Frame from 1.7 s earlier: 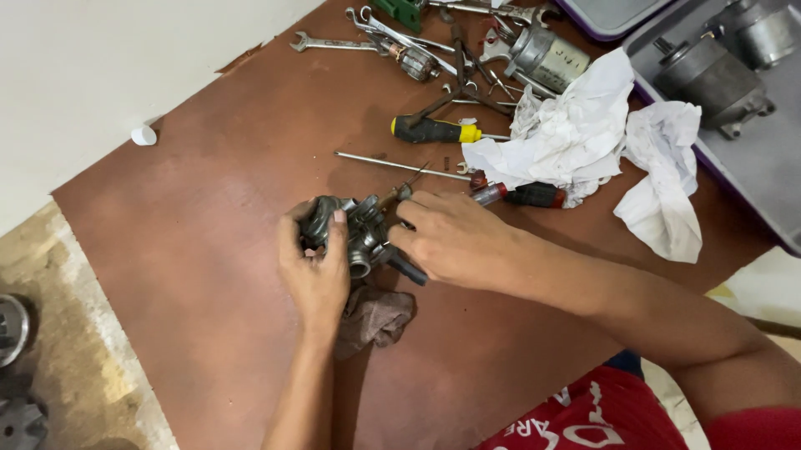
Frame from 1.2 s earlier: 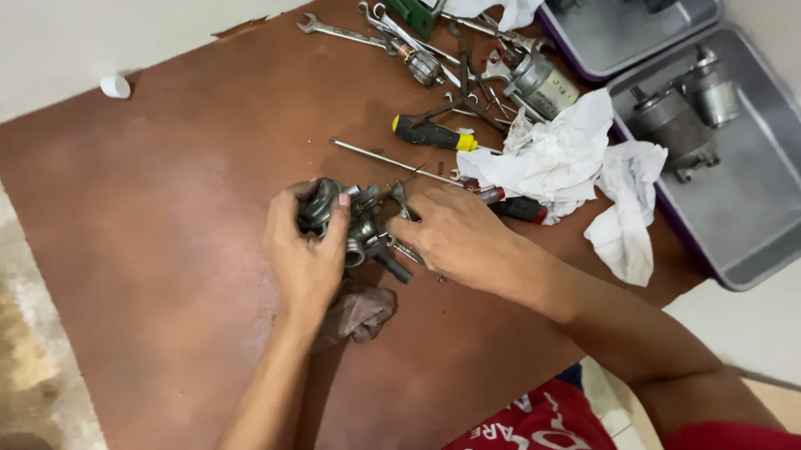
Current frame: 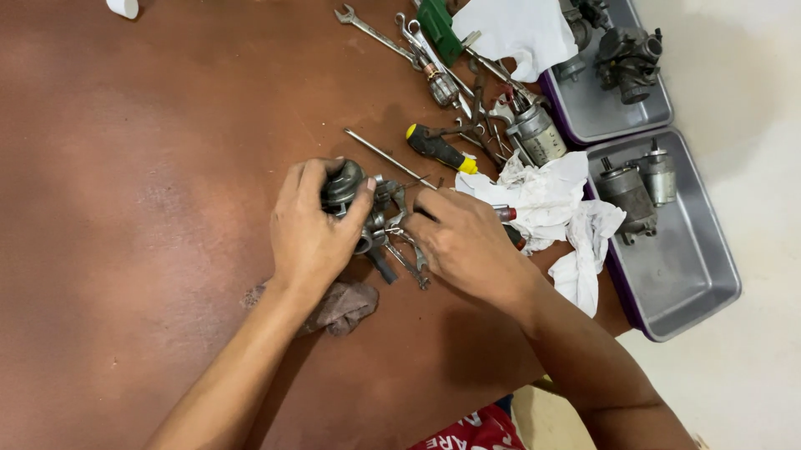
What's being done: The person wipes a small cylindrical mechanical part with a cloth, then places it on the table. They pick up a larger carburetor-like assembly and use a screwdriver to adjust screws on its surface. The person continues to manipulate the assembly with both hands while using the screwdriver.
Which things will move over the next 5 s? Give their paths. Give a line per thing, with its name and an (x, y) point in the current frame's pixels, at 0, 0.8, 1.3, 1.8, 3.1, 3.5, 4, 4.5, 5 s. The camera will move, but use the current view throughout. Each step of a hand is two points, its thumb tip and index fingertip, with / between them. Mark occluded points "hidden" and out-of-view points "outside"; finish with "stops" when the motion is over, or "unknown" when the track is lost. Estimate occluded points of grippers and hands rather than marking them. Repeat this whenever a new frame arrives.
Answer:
clear-handled screwdriver with red cap: (499, 214) (501, 207) (506, 211) (506, 201) (501, 216) (510, 223) (518, 218) (511, 208) (515, 211)
left hand: (369, 185)/(338, 166) (371, 182)/(341, 167) (373, 180)/(342, 165) (375, 179)/(344, 164) (376, 179)/(344, 165) (379, 180)/(348, 165) (380, 179)/(349, 164) stops
right hand: (416, 238)/(411, 230) (418, 235)/(419, 231) (425, 233)/(424, 229) (430, 240)/(422, 226) (414, 238)/(410, 223) (432, 240)/(408, 218) (437, 237)/(422, 226) (433, 234)/(422, 223) (426, 235)/(423, 225)

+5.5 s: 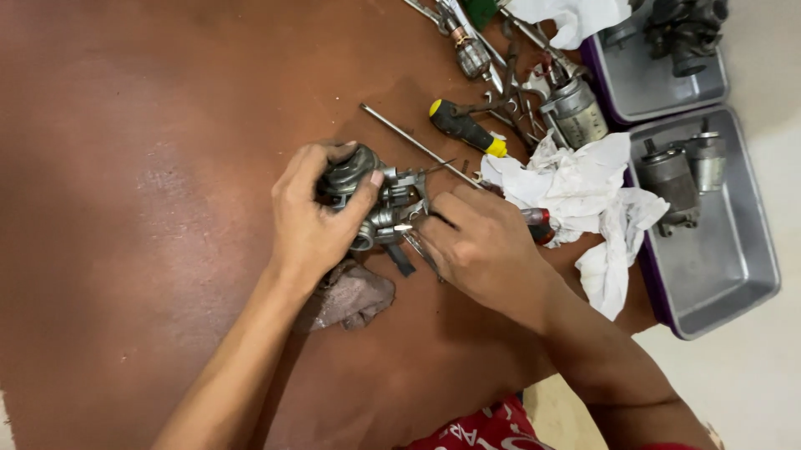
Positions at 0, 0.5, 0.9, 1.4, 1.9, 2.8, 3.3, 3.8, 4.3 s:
clear-handled screwdriver with red cap: (529, 216) (530, 216) (520, 198) (519, 194) (515, 198) (517, 210) (514, 201) (528, 233) (515, 212)
right hand: (423, 238)/(431, 234) (434, 239)/(427, 223) (429, 233)/(433, 227) (425, 231)/(429, 231) (426, 234)/(431, 224) (422, 243)/(425, 228) (424, 238)/(428, 230) (428, 244)/(431, 244) (422, 250)/(417, 225)

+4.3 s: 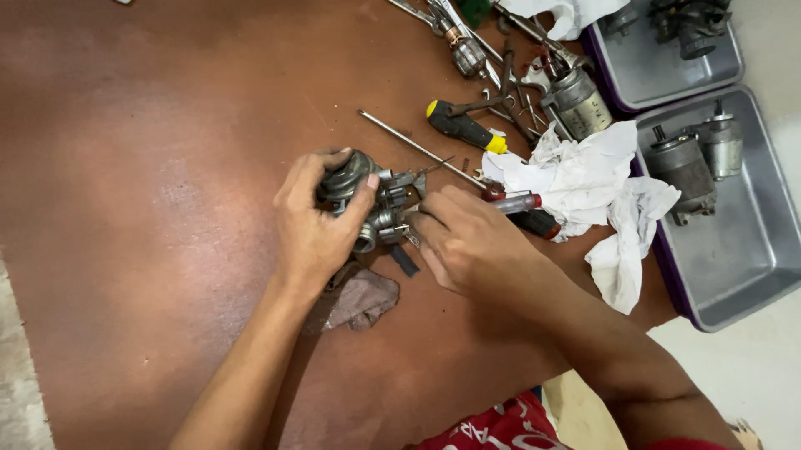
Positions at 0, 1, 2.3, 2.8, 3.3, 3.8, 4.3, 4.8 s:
clear-handled screwdriver with red cap: (509, 205) (517, 217) (515, 209) (527, 221) (514, 199) (525, 223) (527, 227) (520, 212)
right hand: (419, 247)/(413, 223) (430, 244)/(411, 218) (426, 248)/(418, 228) (425, 246)/(434, 240) (427, 240)/(429, 233) (427, 239)/(433, 235) (429, 242)/(429, 234) (423, 245)/(425, 232)

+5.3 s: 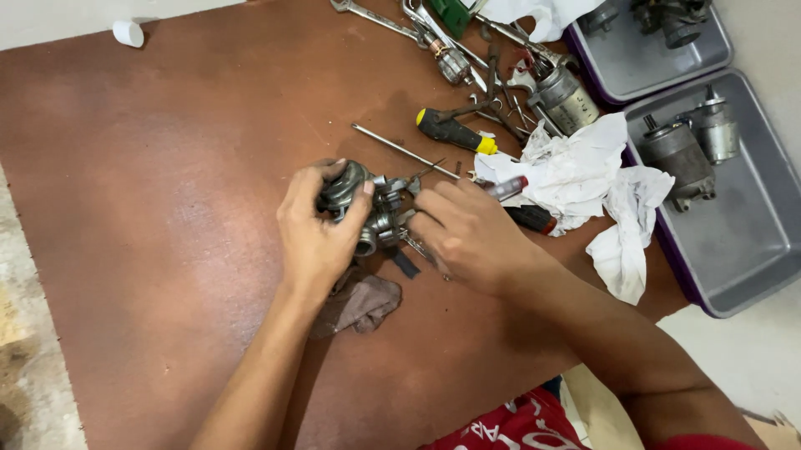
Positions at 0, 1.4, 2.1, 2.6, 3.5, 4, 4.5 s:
clear-handled screwdriver with red cap: (501, 191) (504, 200) (484, 173) (479, 201) (467, 208) stops
right hand: (427, 239)/(414, 225) (480, 210)/(475, 187) (459, 201)/(471, 159) (462, 214)/(458, 198) (459, 207)/(473, 192) (466, 199)/(516, 149) (515, 192)/(522, 161)

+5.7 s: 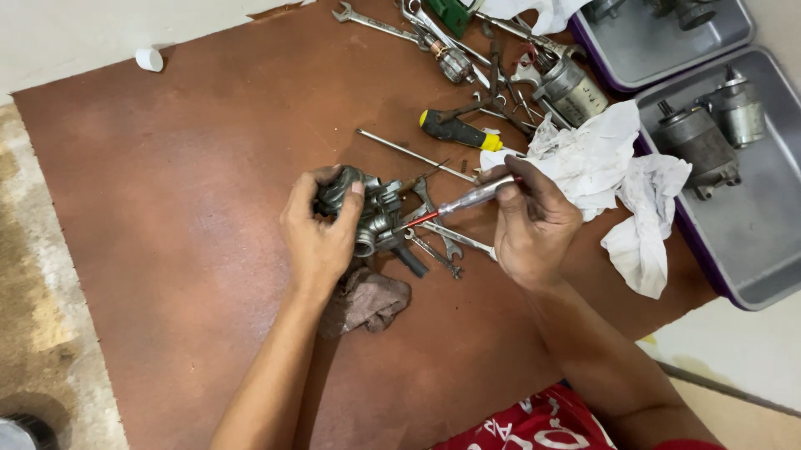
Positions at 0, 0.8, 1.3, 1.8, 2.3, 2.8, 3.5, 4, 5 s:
clear-handled screwdriver with red cap: (457, 205) (454, 203) (455, 204) (456, 201) (454, 199) (457, 201) (456, 228) (431, 234) (425, 235)
right hand: (504, 186)/(506, 163) (504, 189)/(512, 150) (503, 187)/(511, 163) (503, 190)/(509, 154) (486, 188)/(505, 144) (493, 187)/(501, 137) (431, 221)/(427, 206) (401, 232)/(400, 223) (400, 233)/(397, 220)

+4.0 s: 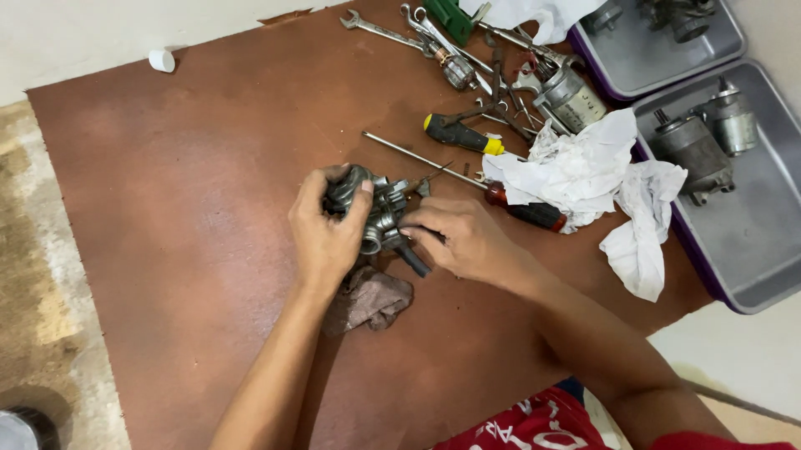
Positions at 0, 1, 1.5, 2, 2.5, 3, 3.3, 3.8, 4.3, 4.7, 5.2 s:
clear-handled screwdriver with red cap: (437, 235) (432, 236) (457, 219) (504, 210) (477, 202) (465, 202) (463, 206) (463, 205) (465, 209) stops
right hand: (408, 233)/(407, 224) (406, 234)/(404, 221) (436, 211)/(424, 196) (477, 226)/(478, 209) (446, 215)/(445, 197) (438, 214)/(438, 209) (436, 218)/(434, 211) (436, 216)/(435, 207) (427, 223)/(430, 207) (424, 221)/(433, 194) (420, 224)/(422, 210)

